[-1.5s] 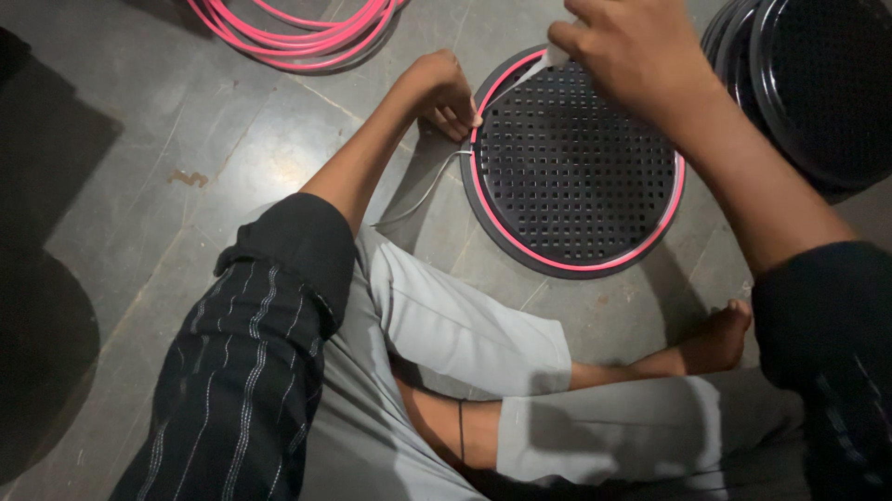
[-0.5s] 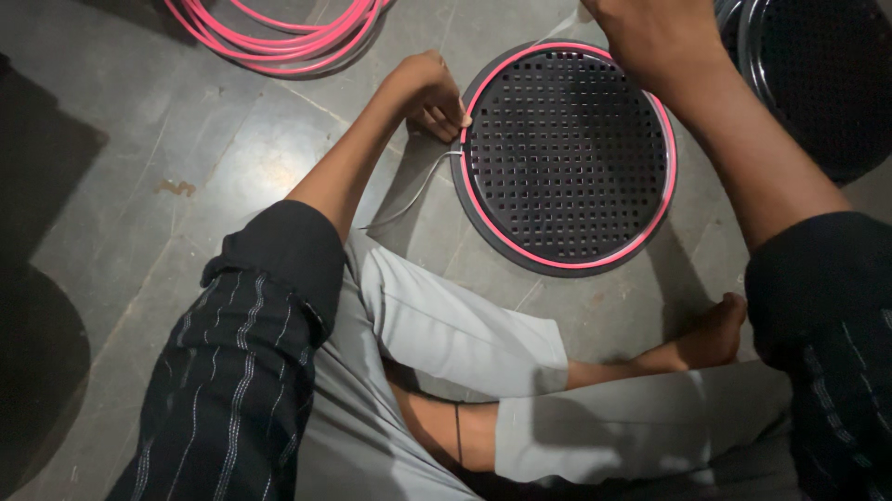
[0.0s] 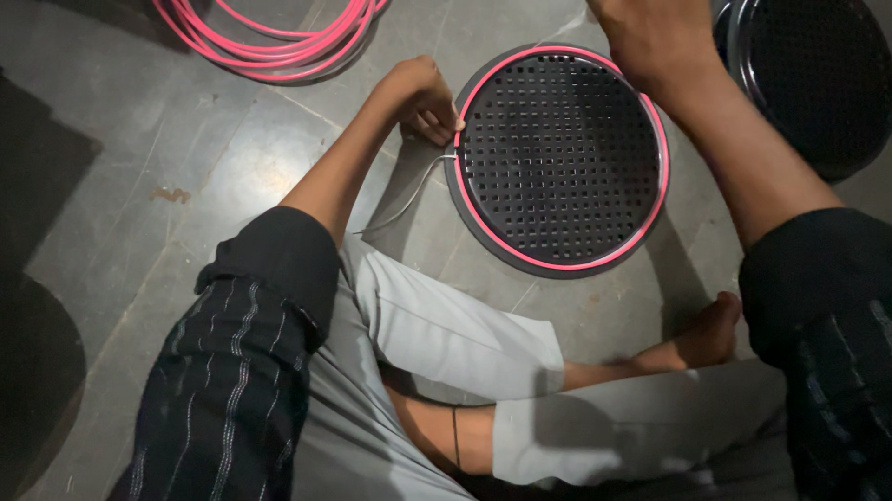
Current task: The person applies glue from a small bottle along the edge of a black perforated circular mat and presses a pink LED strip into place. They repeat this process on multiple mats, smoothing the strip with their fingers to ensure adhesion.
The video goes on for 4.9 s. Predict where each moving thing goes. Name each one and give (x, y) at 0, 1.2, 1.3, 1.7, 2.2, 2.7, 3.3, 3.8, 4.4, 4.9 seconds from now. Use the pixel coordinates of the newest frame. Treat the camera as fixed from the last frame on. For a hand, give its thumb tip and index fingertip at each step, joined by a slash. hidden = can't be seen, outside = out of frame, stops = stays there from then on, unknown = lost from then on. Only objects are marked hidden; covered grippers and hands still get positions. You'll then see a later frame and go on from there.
left hand: (460, 129)/(451, 129) (458, 137)/(439, 133) (454, 141)/(437, 132) (456, 136)/(442, 133) (449, 142)/(438, 133) (453, 152)/(442, 136) (450, 142)/(440, 134) (450, 140)/(439, 135) (450, 140)/(442, 134) (454, 131)/(442, 125)
right hand: (627, 8)/(615, 5) (709, 176)/(752, 162) (707, 181)/(748, 165) (686, 221)/(703, 234) (648, 214)/(662, 222) (650, 214)/(664, 220) (660, 219)/(667, 228) (651, 217)/(650, 227) (650, 216)/(651, 231) (656, 220)/(660, 232)

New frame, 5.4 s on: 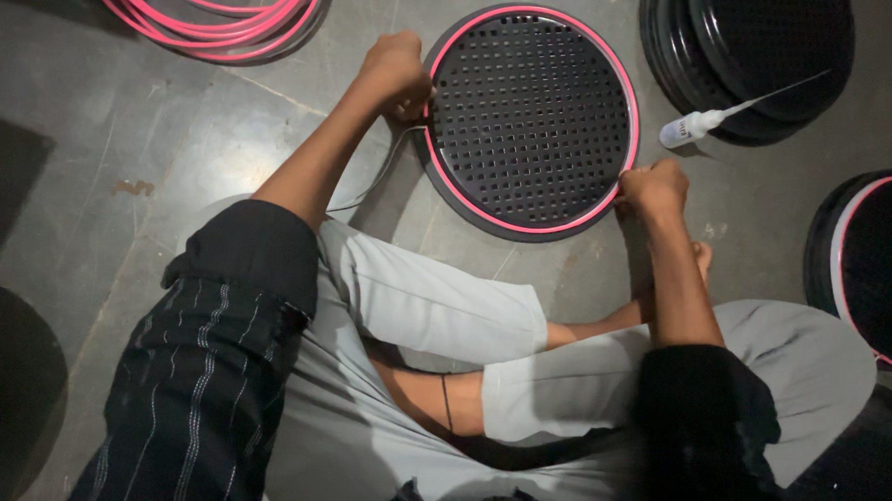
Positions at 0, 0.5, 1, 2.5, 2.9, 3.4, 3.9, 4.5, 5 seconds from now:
left hand: (413, 104)/(408, 87) (430, 79)/(415, 74) (441, 53)/(442, 43) (547, 43)/outside (545, 43)/(541, 7) (484, 61)/(467, 45) (444, 81)/(437, 75) (427, 96)/(427, 86) (428, 98)/(422, 89)
right hand: (630, 176)/(635, 183) (629, 178)/(636, 186) (630, 175)/(635, 183) (574, 50)/(597, 17) (573, 48)/(588, 17) (603, 96)/(630, 91) (620, 148)/(635, 143) (614, 186)/(612, 179) (564, 211)/(592, 210)

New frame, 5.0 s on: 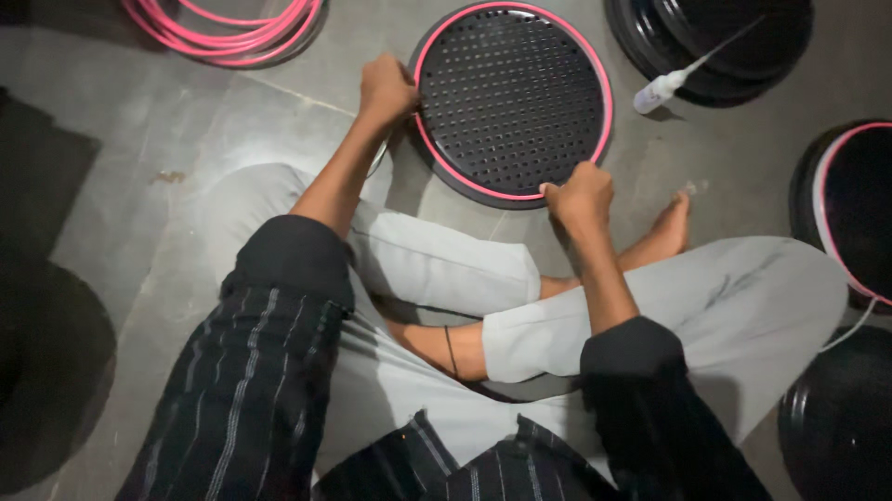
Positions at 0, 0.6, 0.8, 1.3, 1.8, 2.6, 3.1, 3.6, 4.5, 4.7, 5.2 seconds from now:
black perforated round mat with pink LED strip: (510, 104) (510, 104) (510, 104) (510, 104) (510, 104) (510, 104) (510, 104) (510, 104) (469, 80) (463, 76) (474, 78)
left hand: (413, 93)/(407, 85) (401, 101)/(404, 93) (403, 98)/(407, 91) (429, 170)/(414, 94) (430, 154)/(414, 89) (509, 194)/(512, 121) (505, 184)/(512, 123) (506, 184)/(513, 120) (395, 40)/(376, 39) (359, 48)/(340, 50) (374, 46)/(352, 46)
right hand: (549, 187)/(575, 183) (477, 195)/(505, 167) (470, 197)/(502, 170) (480, 196)/(501, 166) (483, 198)/(503, 166) (581, 170)/(591, 165) (572, 179)/(573, 185) (575, 181)/(576, 188) (566, 147)/(581, 124) (643, 133)/(673, 136) (660, 88)/(690, 73)

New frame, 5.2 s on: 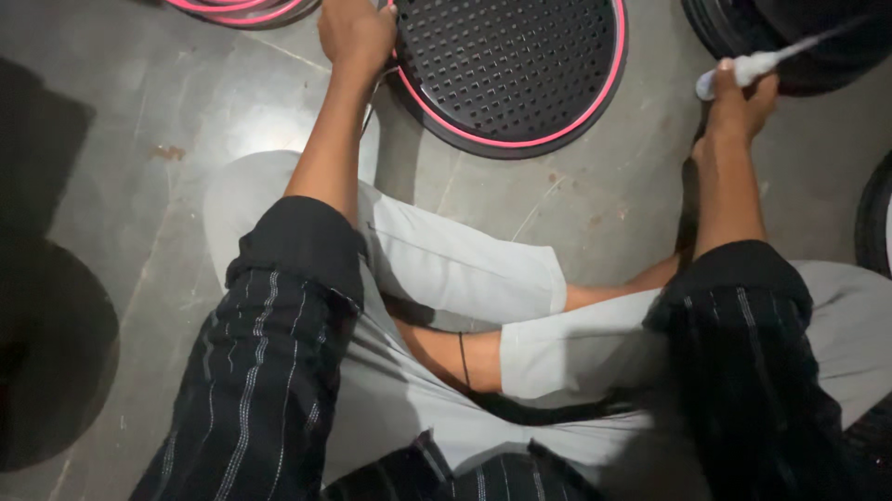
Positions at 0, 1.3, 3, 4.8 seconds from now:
black perforated round mat with pink LED strip: (505, 49) (532, 20) hidden hidden
small white glue bottle with long nozzle: (733, 74) (523, 170) (470, 179) (666, 160)
left hand: (393, 8)/(367, 8) outside unknown
right hand: (720, 70)/(758, 53) (541, 158)/(566, 122) (510, 148)/(548, 124) (673, 136)/(685, 131)

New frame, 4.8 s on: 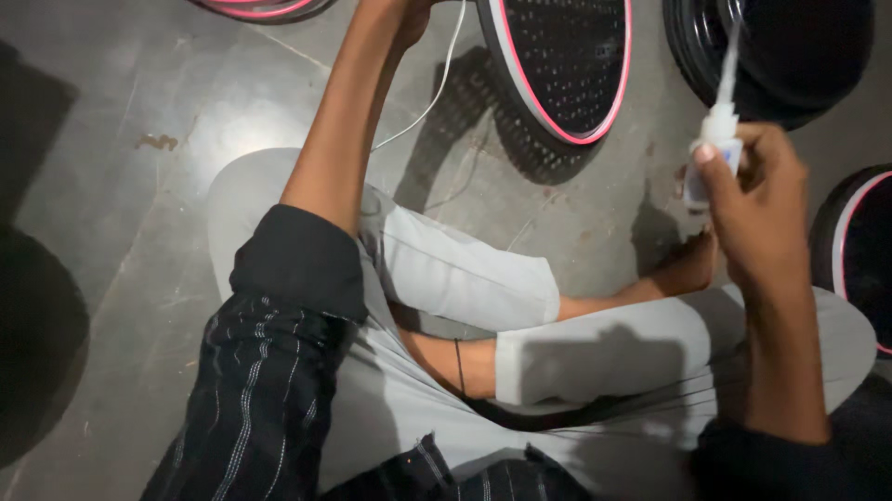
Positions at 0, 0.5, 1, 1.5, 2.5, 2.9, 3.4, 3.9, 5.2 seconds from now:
black perforated round mat with pink LED strip: hidden hidden (562, 2) outside (592, 5) (580, 14) (568, 57) (584, 50) (584, 38)
small white glue bottle with long nozzle: (714, 160) (658, 186) (634, 200) (680, 210) (724, 209) (731, 202) (769, 231) (781, 237) (752, 241)
right hand: (699, 148)/(707, 146) (648, 181)/(655, 162) (623, 204)/(637, 176) (656, 204)/(675, 176) (704, 200)/(722, 175) (707, 187)/(726, 164) (727, 213)/(758, 186) (723, 221)/(765, 192) (719, 227)/(745, 201)

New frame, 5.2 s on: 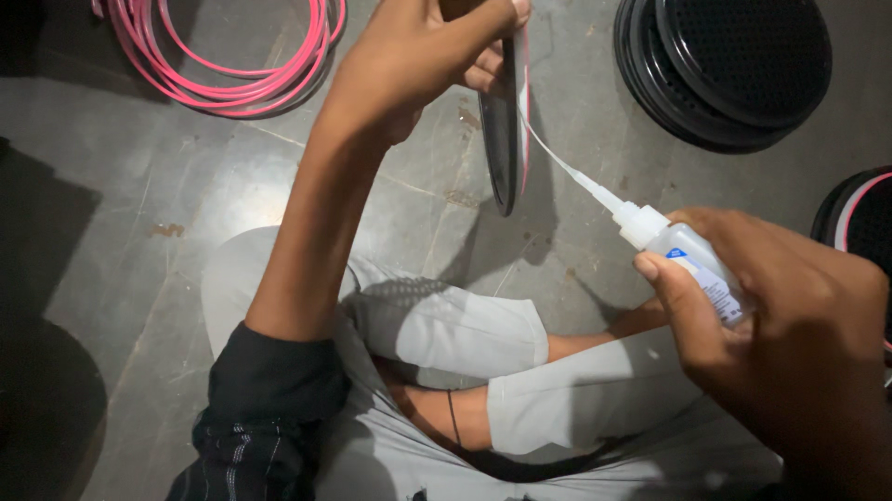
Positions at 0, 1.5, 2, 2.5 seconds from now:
small white glue bottle with long nozzle: (686, 267) (677, 297) (671, 301) (665, 292)
left hand: (516, 6)/(512, 26) outside/(479, 7) unknown
right hand: (652, 258)/(675, 229) (638, 304)/(663, 267) (633, 307)/(664, 274) (631, 293)/(662, 265)

